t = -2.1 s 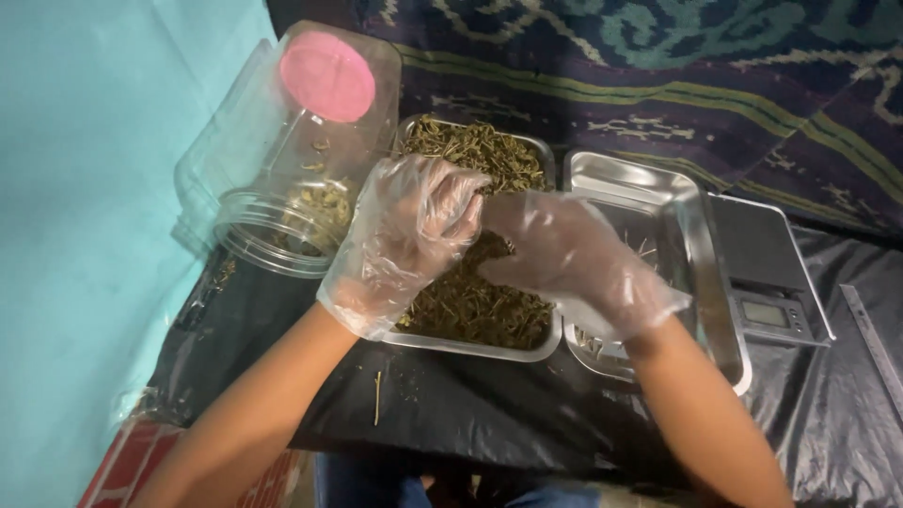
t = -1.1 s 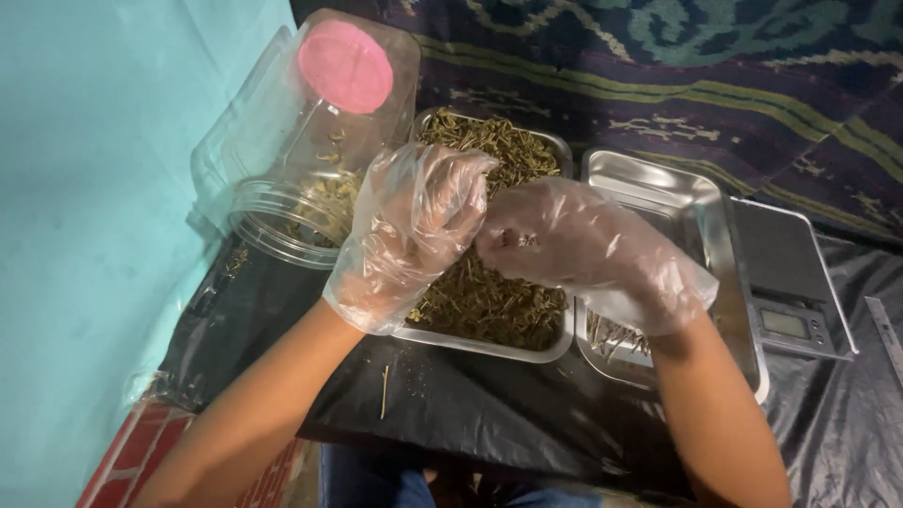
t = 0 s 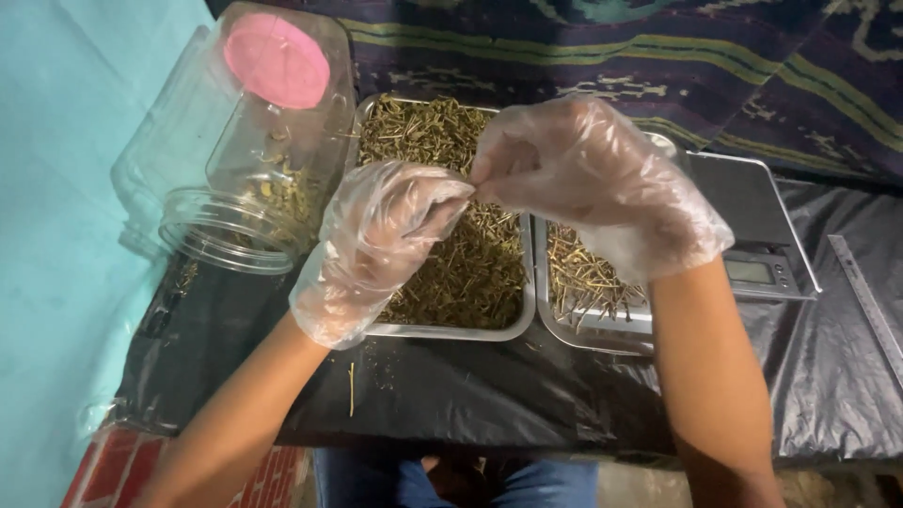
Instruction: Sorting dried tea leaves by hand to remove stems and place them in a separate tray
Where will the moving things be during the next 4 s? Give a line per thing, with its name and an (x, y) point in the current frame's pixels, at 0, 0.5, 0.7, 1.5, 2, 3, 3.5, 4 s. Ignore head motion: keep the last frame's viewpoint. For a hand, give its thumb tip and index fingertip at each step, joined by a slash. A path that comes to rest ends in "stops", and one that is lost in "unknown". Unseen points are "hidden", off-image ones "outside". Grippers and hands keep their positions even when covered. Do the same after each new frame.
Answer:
small dried tea leaf: (473, 189) (224, 279) (227, 249) hidden hidden hidden hidden hidden
left hand: (466, 194)/(453, 183) (208, 283)/(204, 279) (219, 254)/(208, 250) (340, 274)/(336, 291) (472, 172)/(470, 181) (454, 197)/(455, 205) (445, 199)/(465, 195) (443, 210)/(468, 195)
right hand: (477, 191)/(481, 199) (537, 152)/(531, 162) (532, 157)/(528, 162) (588, 251)/(577, 201) (673, 174)/(669, 163) (657, 195)/(650, 175) (627, 220)/(621, 222) (617, 243)/(595, 227)

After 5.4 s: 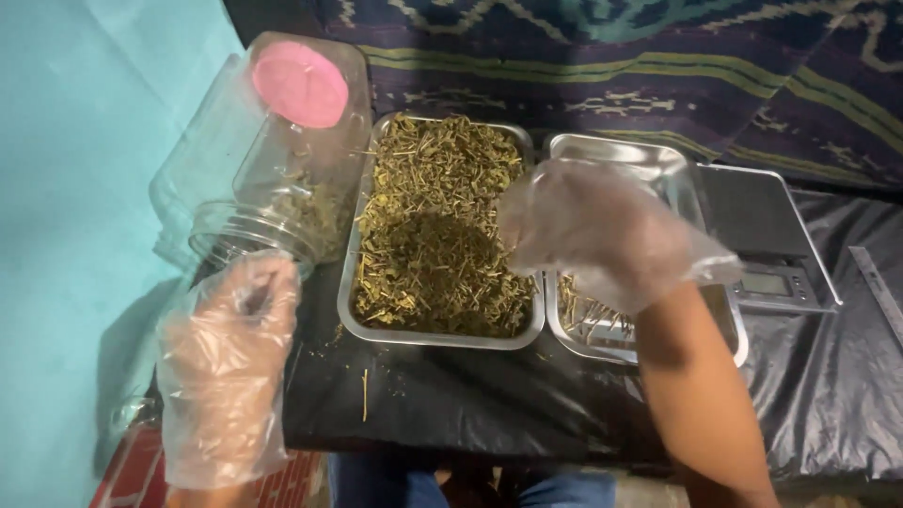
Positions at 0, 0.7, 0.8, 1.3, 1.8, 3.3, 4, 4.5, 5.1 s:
small dried tea leaf: hidden (495, 242) (497, 235) (282, 289) hidden hidden hidden hidden hidden
left hand: (243, 293)/(281, 262) (495, 252)/(473, 207) (503, 245)/(484, 213) (294, 298)/(278, 286) (279, 272)/(277, 286) (465, 251)/(457, 219) (292, 288)/(288, 269) (460, 154)/(454, 157) (427, 171)/(417, 193)
right hand: (516, 251)/(558, 250) (693, 284)/(537, 220) (578, 248)/(514, 215) (641, 190)/(562, 171) (535, 211)/(521, 212) (727, 223)/(518, 225) (522, 204)/(527, 220) (465, 260)/(472, 227) (468, 211)/(434, 180)

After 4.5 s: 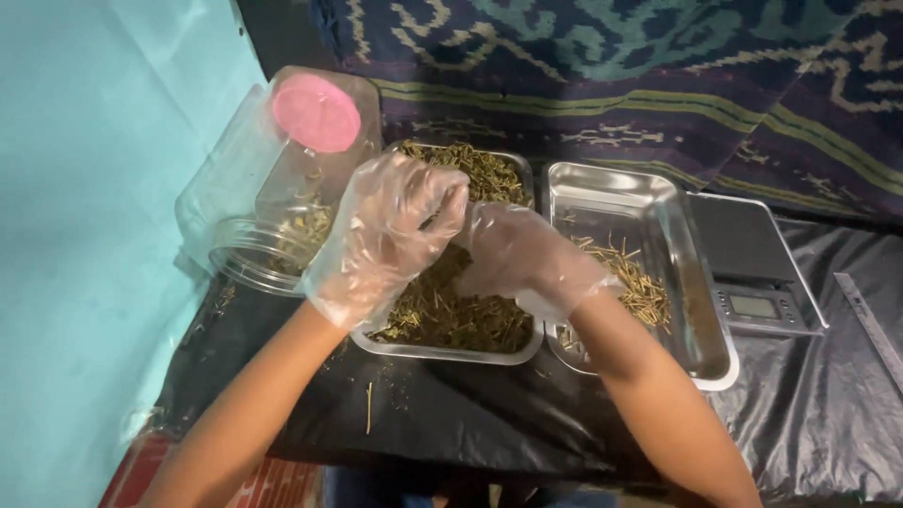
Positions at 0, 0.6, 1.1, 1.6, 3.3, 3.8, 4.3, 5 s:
left hand: (461, 187)/(456, 190) (430, 202)/(420, 222) (465, 242)/(435, 214) (422, 218)/(432, 219) (427, 208)/(434, 210) (426, 206)/(436, 206) (423, 224)/(426, 228) (433, 212)/(433, 207)
right hand: (464, 286)/(471, 254) (468, 239)/(437, 210) (472, 271)/(463, 258) (619, 226)/(601, 255) (535, 252)/(524, 252) (559, 234)/(559, 228) (566, 243)/(542, 234) (523, 249)/(480, 231)

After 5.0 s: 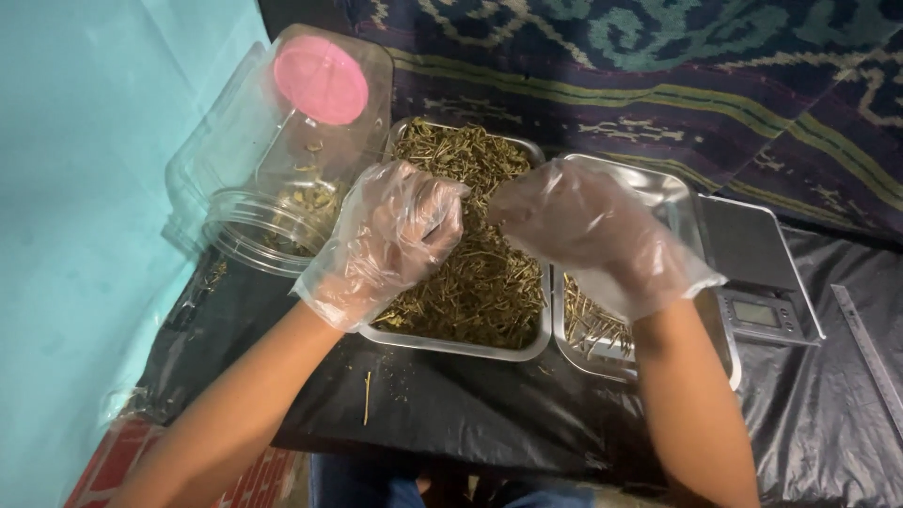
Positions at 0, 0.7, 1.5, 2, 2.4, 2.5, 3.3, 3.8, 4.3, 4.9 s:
left hand: (451, 197)/(454, 192) (438, 187)/(455, 177) (447, 193)/(454, 193) (445, 187)/(453, 194) (452, 189)/(459, 191) (451, 190)/(460, 192) (446, 188)/(458, 193) (446, 190)/(462, 192) (463, 202)/(477, 204) (449, 200)/(457, 215)
right hand: (561, 247)/(512, 223) (478, 220)/(480, 219) (514, 219)/(517, 216) (703, 217)/(667, 218) (607, 228)/(569, 212) (610, 256)/(516, 242) (625, 261)/(552, 212) (521, 240)/(523, 238) (589, 223)/(576, 242) (541, 231)/(524, 220)

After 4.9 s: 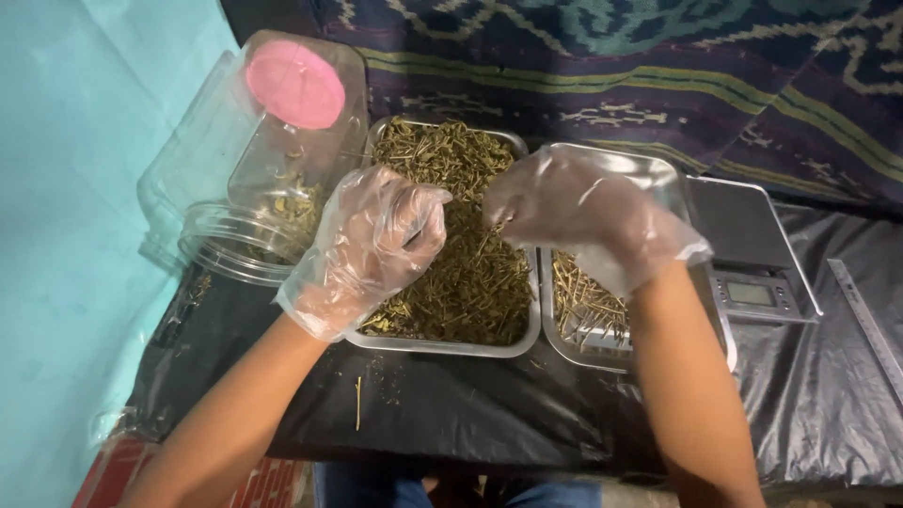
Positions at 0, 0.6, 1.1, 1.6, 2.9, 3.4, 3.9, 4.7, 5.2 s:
left hand: (420, 201)/(429, 215) (420, 199)/(431, 204) (419, 197)/(430, 194) (414, 180)/(425, 201) (465, 249)/(451, 214) (253, 251)/(240, 243) (329, 172)/(350, 205) (435, 188)/(437, 192) (449, 204)/(457, 192)
right hand: (517, 226)/(501, 215) (607, 257)/(535, 239) (560, 210)/(533, 212) (518, 232)/(536, 240) (514, 202)/(484, 178) (574, 179)/(545, 146) (452, 315)/(392, 221) (498, 179)/(458, 177) (498, 237)/(487, 228)

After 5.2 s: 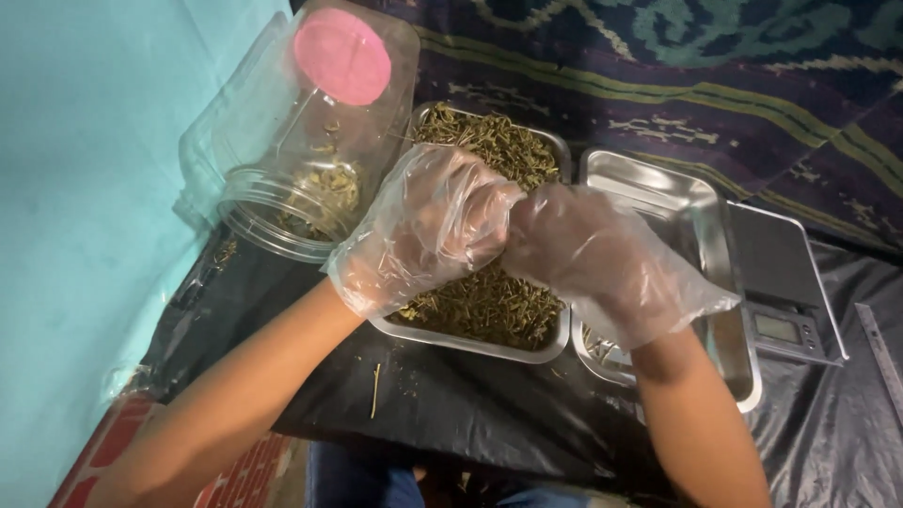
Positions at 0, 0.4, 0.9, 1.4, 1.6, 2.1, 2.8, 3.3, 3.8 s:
left hand: (505, 206)/(514, 194) (511, 225)/(479, 220) (482, 211)/(502, 206) (463, 204)/(496, 202) stops
right hand: (560, 247)/(553, 237) (563, 278)/(554, 277) (516, 255)/(524, 278) (625, 219)/(627, 236) (649, 221)/(622, 227) (494, 227)/(495, 219) (631, 228)/(636, 236) (523, 241)/(525, 268) (720, 246)/(666, 243)

